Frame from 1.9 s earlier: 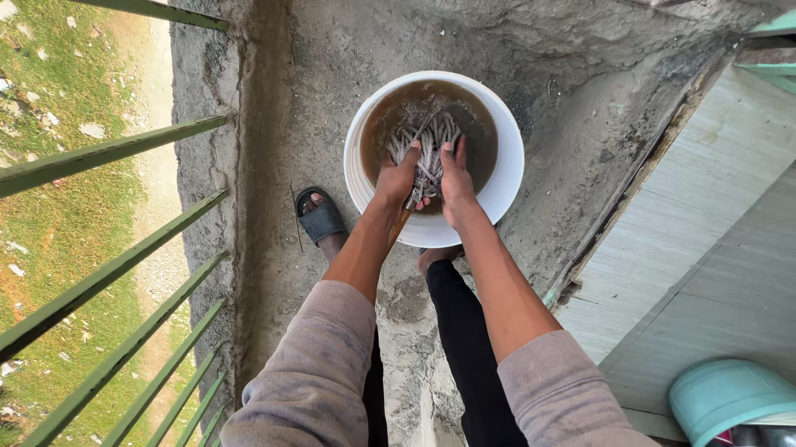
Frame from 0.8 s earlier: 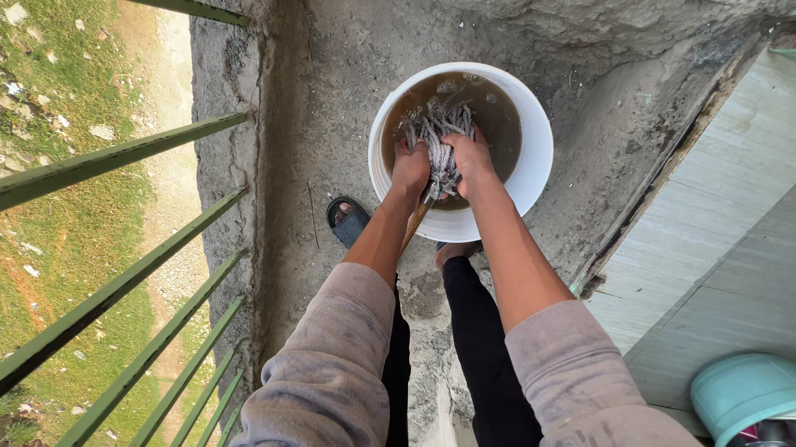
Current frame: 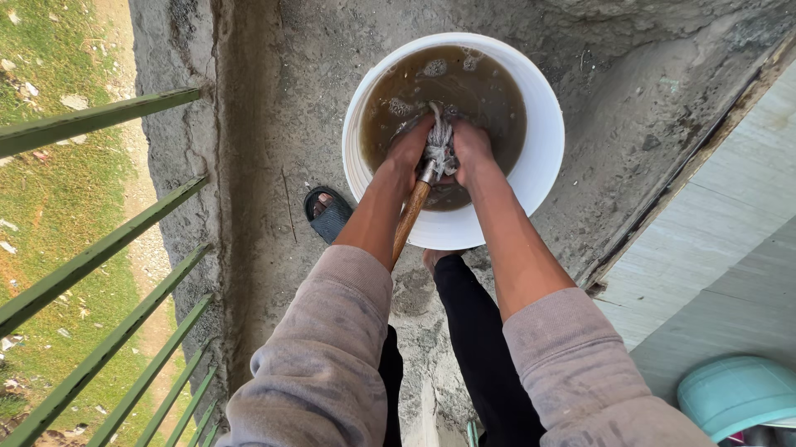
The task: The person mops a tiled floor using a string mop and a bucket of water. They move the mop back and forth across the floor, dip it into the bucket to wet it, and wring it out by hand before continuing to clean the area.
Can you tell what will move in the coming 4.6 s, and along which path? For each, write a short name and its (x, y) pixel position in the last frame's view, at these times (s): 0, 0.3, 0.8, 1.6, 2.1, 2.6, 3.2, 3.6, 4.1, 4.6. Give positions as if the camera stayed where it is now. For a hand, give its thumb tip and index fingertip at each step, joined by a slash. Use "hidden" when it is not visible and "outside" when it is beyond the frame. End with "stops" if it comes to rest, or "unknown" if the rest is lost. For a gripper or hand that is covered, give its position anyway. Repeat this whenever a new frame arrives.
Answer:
string mop with wooden handle: (437, 159) (448, 154) (428, 197) (427, 211) (441, 168) (435, 158) (407, 200) (402, 213) (446, 192) (429, 171)
left hand: (433, 117)/(447, 134) (421, 108)/(449, 117) (432, 145)/(464, 160) (411, 167)/(458, 180) (464, 189)/(418, 174) (471, 184)/(456, 161) (392, 158)/(453, 192) (371, 171)/(441, 200) (462, 215)/(443, 154) (456, 200)/(385, 133)
right hand: (449, 121)/(441, 128) (468, 129)/(458, 118) (448, 194)/(459, 158) (527, 132)/(454, 70) (446, 107)/(448, 103) (417, 104)/(443, 67) (529, 159)/(466, 121) (448, 234)/(411, 166) (470, 108)/(455, 110) (427, 100)/(462, 77)

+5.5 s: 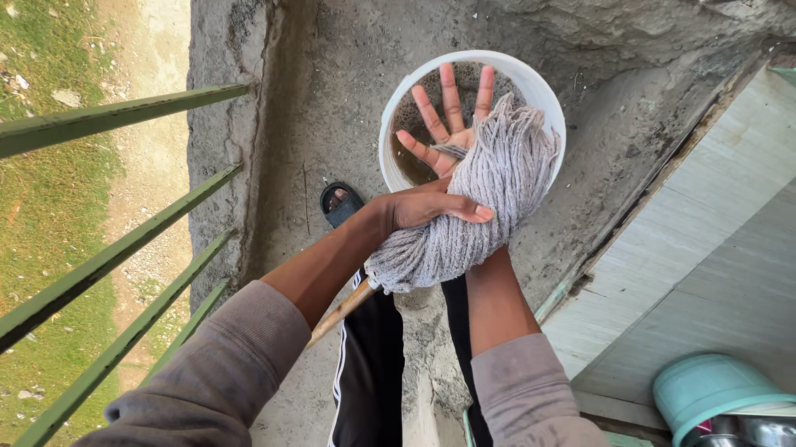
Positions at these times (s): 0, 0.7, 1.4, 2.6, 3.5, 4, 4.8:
string mop with wooden handle: (466, 230) (465, 231) (467, 216) (467, 163) (519, 206) (469, 171) (481, 199)
left hand: (484, 211)/(502, 189) (510, 214)/(453, 157) (491, 211)/(459, 129) (495, 172)/(426, 104) (439, 233)/(488, 208) (488, 231)/(444, 171) (478, 251)/(477, 194)
right hand: (548, 132)/(491, 76) (468, 138)/(469, 132) (563, 118)/(531, 82) (509, 175)/(447, 126) (639, 165)/(556, 136) (468, 117)/(497, 88) (510, 177)/(491, 134)

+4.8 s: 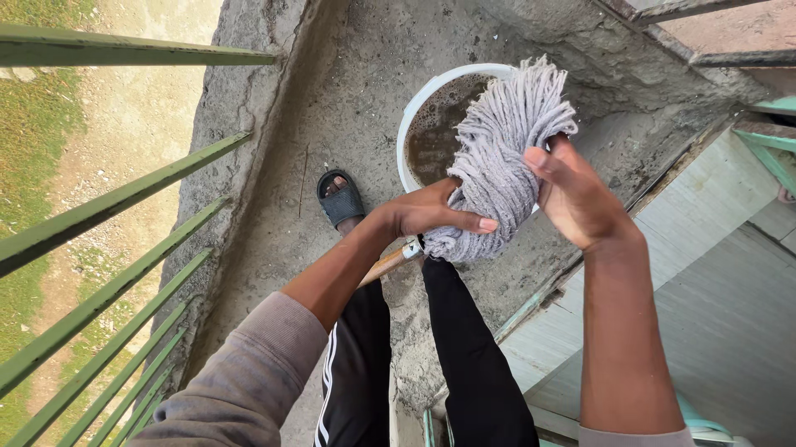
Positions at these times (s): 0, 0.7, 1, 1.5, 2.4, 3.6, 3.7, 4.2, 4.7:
string mop with wooden handle: (495, 184) (512, 198) (540, 216) (509, 174) (515, 218) (493, 258) (485, 259) (417, 270) (434, 379)
left hand: (487, 230)/(483, 184) (460, 185)/(506, 216) (500, 264)/(515, 210) (533, 232)/(472, 163) (520, 182)/(518, 183) (532, 221)/(473, 139) (519, 217)/(474, 135) (465, 228)/(399, 163) unknown
right hand: (538, 160)/(513, 127) (601, 155)/(552, 92) (594, 132)/(553, 106) (514, 112)/(522, 98) (619, 146)/(592, 126) (527, 81)/(522, 103) (531, 79)/(525, 96) (444, 289)/(465, 235) (287, 386)/(302, 376)

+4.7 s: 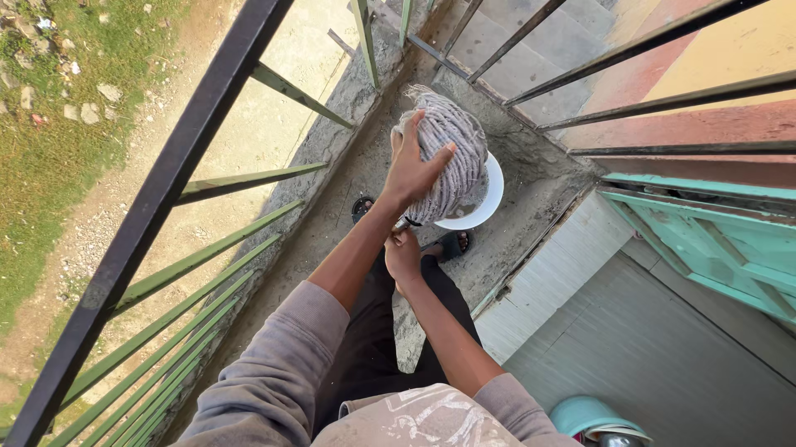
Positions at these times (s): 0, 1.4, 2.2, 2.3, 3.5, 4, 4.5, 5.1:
string mop with wooden handle: (442, 186) (463, 227) (417, 214) (415, 197) outside outside outside outside
left hand: (455, 147)/(421, 105) (421, 318)/(412, 285) outside outside outside outside outside outside
right hand: (382, 230)/(384, 234) (464, 208)/(459, 211) (532, 210)/(533, 211) (538, 214)/(539, 216) (555, 327)/(527, 317) (678, 440)/(669, 419) outside outside

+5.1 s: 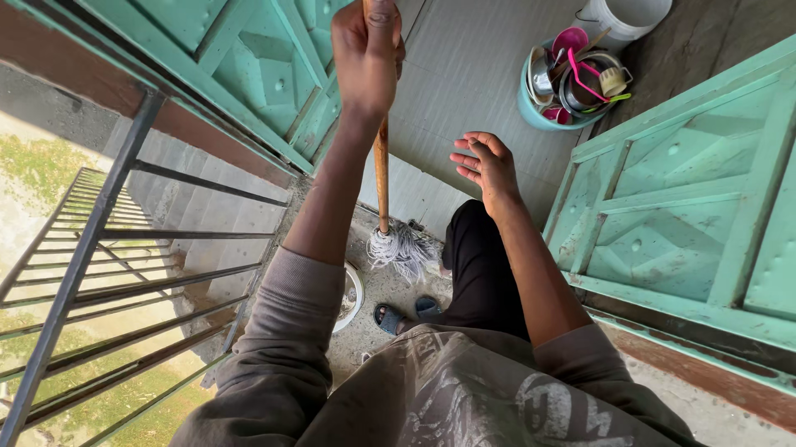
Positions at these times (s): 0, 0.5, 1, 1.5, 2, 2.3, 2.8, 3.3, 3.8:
string mop with wooden handle: (381, 155) outside outside outside outside outside outside outside outside
left hand: outside/(383, 45) outside outside outside outside outside outside outside outside
right hand: (474, 140)/(466, 137) (595, 20)/(578, 24) outside outside outside outside outside outside outside

